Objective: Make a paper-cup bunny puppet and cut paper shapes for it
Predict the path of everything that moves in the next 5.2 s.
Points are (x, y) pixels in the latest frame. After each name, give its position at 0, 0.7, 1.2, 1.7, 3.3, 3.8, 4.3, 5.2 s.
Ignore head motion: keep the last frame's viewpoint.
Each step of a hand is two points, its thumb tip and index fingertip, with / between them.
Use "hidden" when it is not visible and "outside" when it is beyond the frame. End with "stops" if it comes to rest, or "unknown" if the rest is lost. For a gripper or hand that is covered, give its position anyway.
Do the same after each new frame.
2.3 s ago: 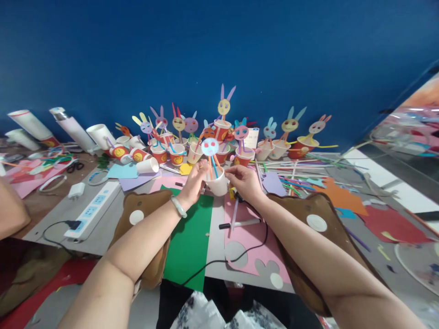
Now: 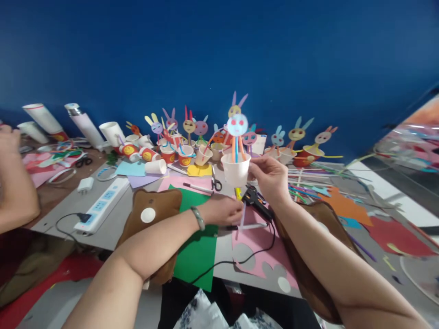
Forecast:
white paper-cup puppet with blue face and straws: (236, 170) (187, 186) stops
right hand: (247, 163)/(248, 163) (192, 180)/(192, 180) (224, 174)/(222, 174) (224, 179)/(226, 174) (331, 193)/(329, 195) (321, 194)/(322, 194) (332, 191)/(331, 194) (263, 193)/(259, 190)

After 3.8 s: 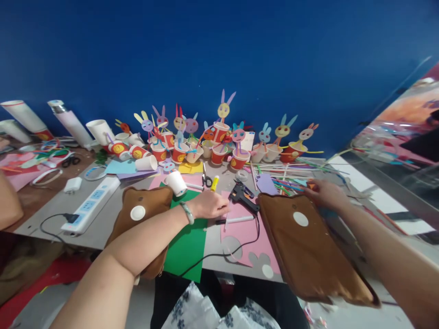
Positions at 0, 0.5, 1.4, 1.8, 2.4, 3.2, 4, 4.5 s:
white paper-cup puppet with blue face and straws: (176, 183) (176, 183) (176, 183) (176, 182) (190, 173) (219, 164) (223, 179) (230, 189)
left hand: (232, 209)/(222, 211) (232, 209)/(224, 210) (233, 213)/(224, 211) (233, 212)/(227, 210) (234, 214)/(226, 211) (224, 182)/(208, 160) (230, 188)/(224, 170) (237, 202)/(235, 184)
right hand: (305, 187)/(306, 187) (315, 184)/(314, 187) (250, 188)/(247, 184) (176, 183)/(175, 171) (196, 181)/(198, 180) (227, 173)/(227, 173) (234, 182)/(242, 168) (233, 185)/(232, 183)

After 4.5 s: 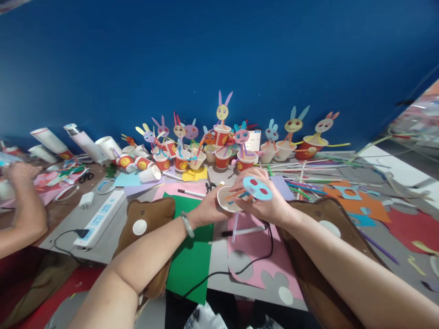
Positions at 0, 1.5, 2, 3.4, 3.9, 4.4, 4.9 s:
white paper-cup puppet with blue face and straws: (230, 199) (237, 201) (239, 201) (238, 195) (235, 194) (239, 197) (227, 182)
left hand: (239, 213)/(237, 191) (229, 204)/(224, 193) (231, 195)/(227, 196) (229, 187)/(224, 193) (227, 187)/(222, 193) (231, 193)/(225, 197) (216, 178)/(215, 185)
right hand: (232, 195)/(231, 192) (229, 191)/(228, 190) (231, 191)/(232, 192) (238, 175)/(238, 180) (239, 174)/(242, 178) (238, 180)/(237, 182) (239, 177)/(238, 175)

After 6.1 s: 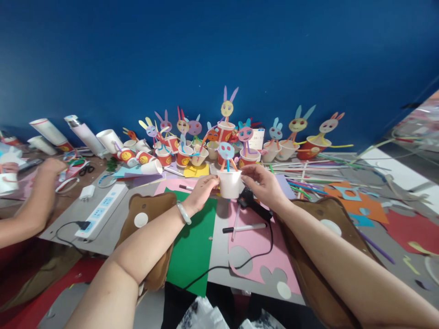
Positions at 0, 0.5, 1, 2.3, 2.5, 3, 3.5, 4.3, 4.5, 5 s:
white paper-cup puppet with blue face and straws: (230, 183) (237, 195) (241, 198) (236, 200) (237, 198) (238, 199) (236, 203) (233, 200) (227, 191) (230, 189)
left hand: (222, 180)/(216, 187) (230, 187)/(225, 195) (240, 203)/(223, 200) (232, 190)/(226, 197) (230, 183)/(227, 194) (231, 186)/(227, 190) (231, 188)/(228, 188) (229, 186)/(230, 185) (221, 177)/(221, 175) (222, 178)/(220, 177)
right hand: (241, 176)/(242, 171) (239, 176)/(241, 177) (240, 178)/(240, 180) (235, 180)/(233, 185) (237, 177)/(234, 180) (239, 176)/(236, 178) (236, 180)/(233, 182) (235, 178)/(232, 182) (238, 174)/(234, 180) (237, 179)/(241, 185)

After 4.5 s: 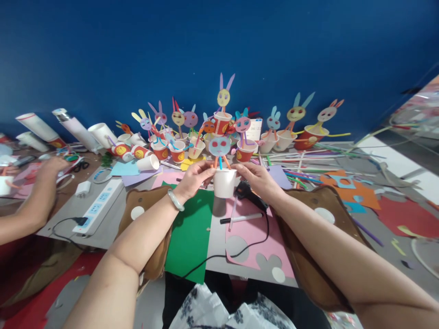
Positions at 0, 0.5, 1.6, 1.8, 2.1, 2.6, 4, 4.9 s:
white paper-cup puppet with blue face and straws: (224, 183) (227, 181) (228, 188) (226, 191) (223, 193) (223, 196) (226, 200) (235, 198)
left hand: (218, 169)/(218, 167) (219, 170)/(216, 169) (226, 179)/(221, 182) (230, 184)/(217, 188) (231, 181)/(216, 189) (225, 175)/(226, 183) (226, 177)/(220, 187) (217, 178)/(223, 178)
right hand: (235, 165)/(231, 172) (233, 170)/(238, 176) (234, 169)/(245, 176) (231, 176)/(240, 177) (227, 179)/(234, 180) (230, 178)/(231, 177) (231, 184)/(235, 188) (242, 178)/(244, 184)

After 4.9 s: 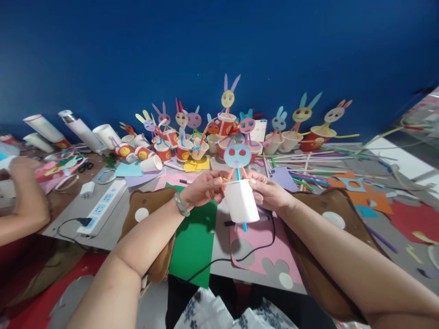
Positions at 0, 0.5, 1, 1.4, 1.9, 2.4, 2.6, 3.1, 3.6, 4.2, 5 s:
white paper-cup puppet with blue face and straws: (241, 200) (238, 206) (237, 215) (236, 196) (235, 206) (236, 199) (238, 196) (239, 213) (238, 199) (233, 188) (228, 179)
left hand: (222, 180)/(228, 180) (226, 188)/(224, 184) (223, 198)/(226, 192) (223, 182)/(225, 180) (225, 187)/(225, 183) (225, 182)/(224, 180) (224, 182)/(225, 179) (225, 200)/(224, 188) (224, 188)/(227, 179) (227, 186)/(227, 178) (225, 178)/(220, 177)
right hand: (248, 180)/(250, 186) (248, 185)/(248, 189) (248, 196)/(250, 201) (247, 181)/(248, 188) (247, 188)/(249, 199) (244, 181)/(248, 190) (247, 180)/(249, 189) (256, 201)/(250, 202) (250, 188)/(249, 191) (245, 183)/(244, 182) (242, 175)/(237, 165)

